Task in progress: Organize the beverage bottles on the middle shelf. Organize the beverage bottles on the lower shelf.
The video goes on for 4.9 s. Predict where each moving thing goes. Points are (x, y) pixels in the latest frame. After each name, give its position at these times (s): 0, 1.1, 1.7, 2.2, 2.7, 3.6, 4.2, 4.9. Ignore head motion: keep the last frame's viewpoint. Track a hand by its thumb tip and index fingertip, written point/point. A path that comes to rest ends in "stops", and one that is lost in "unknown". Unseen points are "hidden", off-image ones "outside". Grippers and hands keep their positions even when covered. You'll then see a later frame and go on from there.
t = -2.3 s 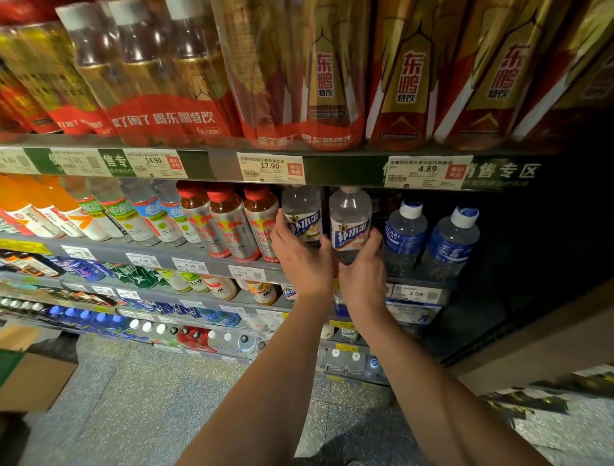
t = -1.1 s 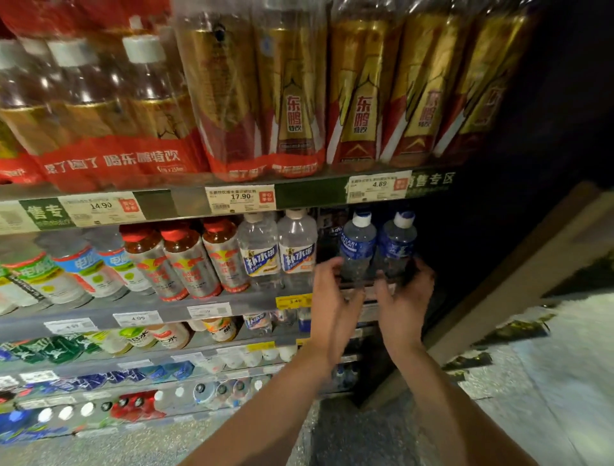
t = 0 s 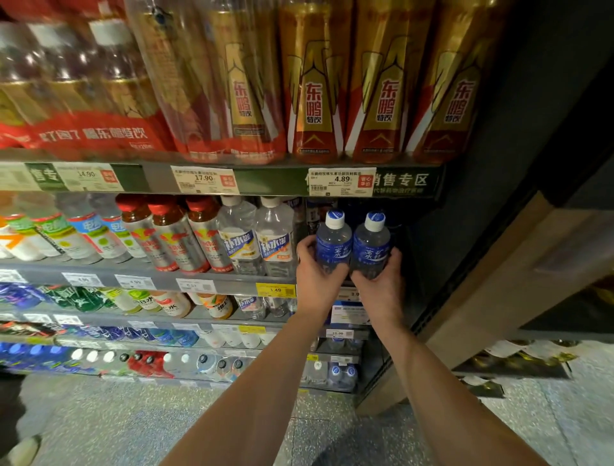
clear bottle with blue and pink label: (250, 306) (250, 306) (250, 306) (250, 306) (250, 306) (250, 293) (236, 294) (235, 295)
clear bottle with blue and pink label: (277, 306) (277, 306) (277, 306) (277, 306) (277, 306) (277, 306) (269, 295) (265, 298)
left hand: (346, 266)/(318, 240) (335, 262)/(312, 236) (332, 264)/(307, 238) (283, 302)/(265, 279) (190, 363)/(182, 340) (266, 306)/(241, 293) (251, 307)/(227, 293) (249, 310)/(228, 293)
right hand: (354, 273)/(382, 245) (344, 273)/(374, 245) (343, 272)/(374, 246) (314, 305)/(334, 283) (216, 361)/(238, 344) (274, 323)/(287, 309) (259, 309)/(286, 297) (256, 315)/(279, 301)

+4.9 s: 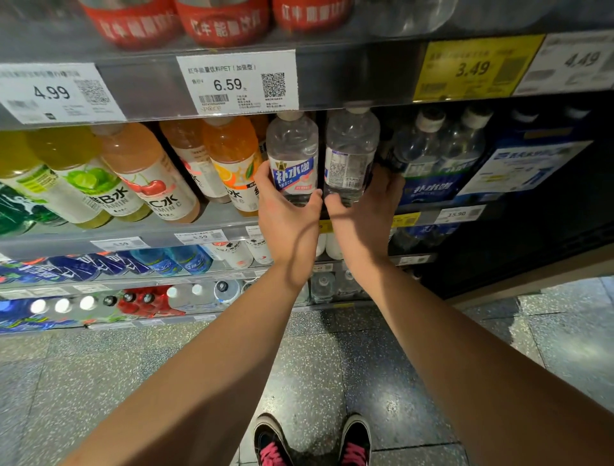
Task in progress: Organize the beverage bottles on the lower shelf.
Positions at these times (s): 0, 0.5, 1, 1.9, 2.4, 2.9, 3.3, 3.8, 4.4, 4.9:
clear bottle with blue and pink label: (293, 161) (292, 162) (313, 161) (322, 161) (331, 166) stops
clear bottle with blue and pink label: (350, 160) (346, 161) (364, 161) (371, 160) (379, 162) stops
orange vitamin B drink bottle: (238, 167) (238, 167) (238, 167) (238, 167) (238, 167) (260, 161) (264, 163) (264, 162) (269, 164) (265, 167)
cherry vitamin C drink bottle: (199, 163) (199, 163) (199, 163) (199, 163) (199, 163) (199, 163) (203, 158) (205, 168) (220, 169) (217, 171)
left hand: (319, 190)/(273, 162) (317, 193)/(274, 163) (335, 191)/(292, 161) (336, 193)/(298, 161) (227, 196)/(205, 184) (228, 190)/(185, 173) (234, 175)/(190, 166) (241, 195)/(201, 180) (251, 205)/(214, 183) (206, 206)/(168, 190)
right hand: (333, 197)/(370, 167) (339, 199)/(368, 157) (335, 188)/(383, 170) (352, 198)/(378, 187) (238, 200)/(267, 166) (239, 190)/(279, 168) (246, 196)/(288, 168) (249, 200)/(281, 176) (256, 205)/(288, 175) (241, 216)/(269, 193)

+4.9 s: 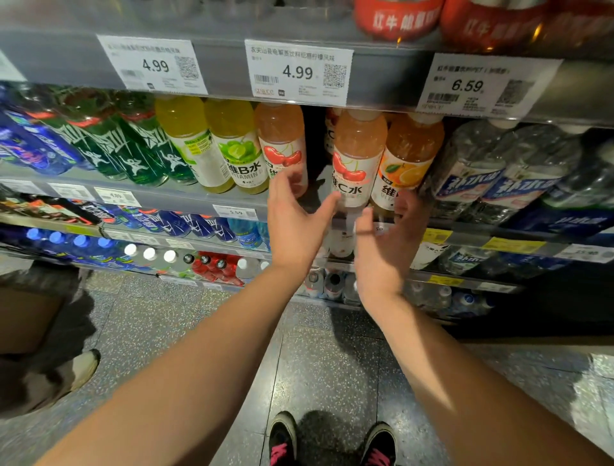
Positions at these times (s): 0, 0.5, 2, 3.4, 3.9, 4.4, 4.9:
cherry vitamin C drink bottle: (283, 149) (287, 151) (311, 156) (321, 165) stops
lime vitamin B drink bottle: (239, 149) (238, 147) (263, 148) (273, 155) stops
lime vitamin B drink bottle: (195, 146) (195, 146) (195, 146) (210, 140) (234, 143) (231, 150) (231, 150)
green bottle with red ring: (156, 142) (156, 142) (156, 142) (156, 142) (156, 142) (156, 142) (170, 131)
green bottle with red ring: (113, 140) (113, 140) (113, 140) (113, 140) (113, 140) (113, 140) (122, 131)
left hand: (337, 194)/(303, 171) (260, 173)/(220, 150) (283, 182)/(257, 154) (236, 163)/(203, 156) (258, 176)/(231, 148) (142, 173)/(100, 159) (145, 160)/(117, 142)
right hand: (368, 210)/(398, 192) (264, 179)/(300, 160) (290, 188)/(330, 178) (264, 201)/(275, 191) (271, 196)/(282, 184) (175, 195)/(192, 175) (157, 157)/(191, 136)

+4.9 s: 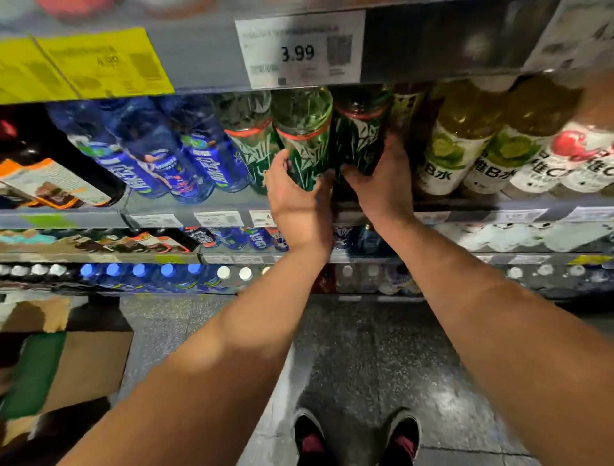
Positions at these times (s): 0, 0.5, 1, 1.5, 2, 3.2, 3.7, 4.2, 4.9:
green bottle with red ring: (361, 133) (363, 141) (365, 144) (367, 141) (372, 147) stops
blue Mizone drink bottle: (110, 152) (110, 152) (110, 152) (110, 152) (110, 152) (117, 150) (111, 155) (88, 157) (91, 158)
left hand: (328, 170)/(288, 154) (328, 174)/(294, 146) (279, 184)/(243, 172) (278, 174)/(239, 160) (242, 187)/(210, 172) (136, 179)/(111, 157) (130, 192)/(109, 165) (134, 196)/(94, 190) (153, 181)/(136, 173)
right hand: (340, 165)/(373, 136) (334, 174)/(370, 142) (336, 181)/(381, 158) (339, 179)/(382, 155) (329, 188)/(360, 165) (163, 178)/(200, 163) (169, 187)/(195, 168) (197, 173)/(233, 153) (203, 161)/(243, 143)

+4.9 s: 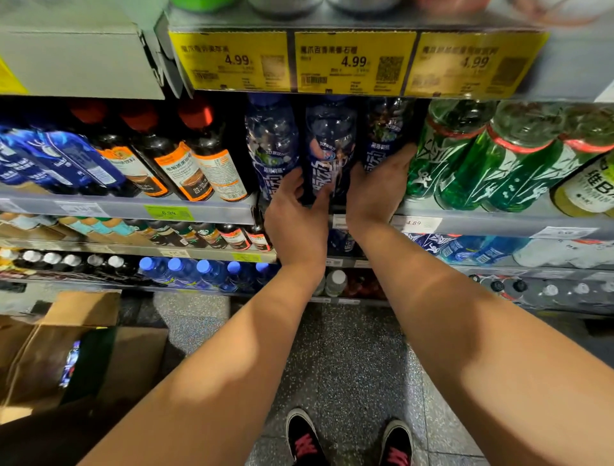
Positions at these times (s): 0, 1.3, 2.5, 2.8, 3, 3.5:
green bottle with red ring: (556, 163) (556, 163) (540, 158) (542, 160) (543, 160) (560, 167)
green bottle with red ring: (441, 151) (441, 151) (422, 149) (424, 152) (424, 152) (449, 164)
blue Mizone drink bottle: (386, 139) (388, 154) (411, 158) stops
blue Mizone bottle with peach label: (329, 149) (332, 152) (361, 158) stops
left hand: (326, 180)/(301, 171) (346, 180)/(318, 182) (440, 178)/(399, 162) (443, 186)/(405, 177) (444, 185)/(407, 176) (469, 206)/(426, 182)
right hand: (359, 163)/(404, 148) (363, 184)/(407, 155) (503, 195)/(544, 172) (506, 194)/(546, 172) (506, 194)/(547, 170) (541, 210)/(573, 186)

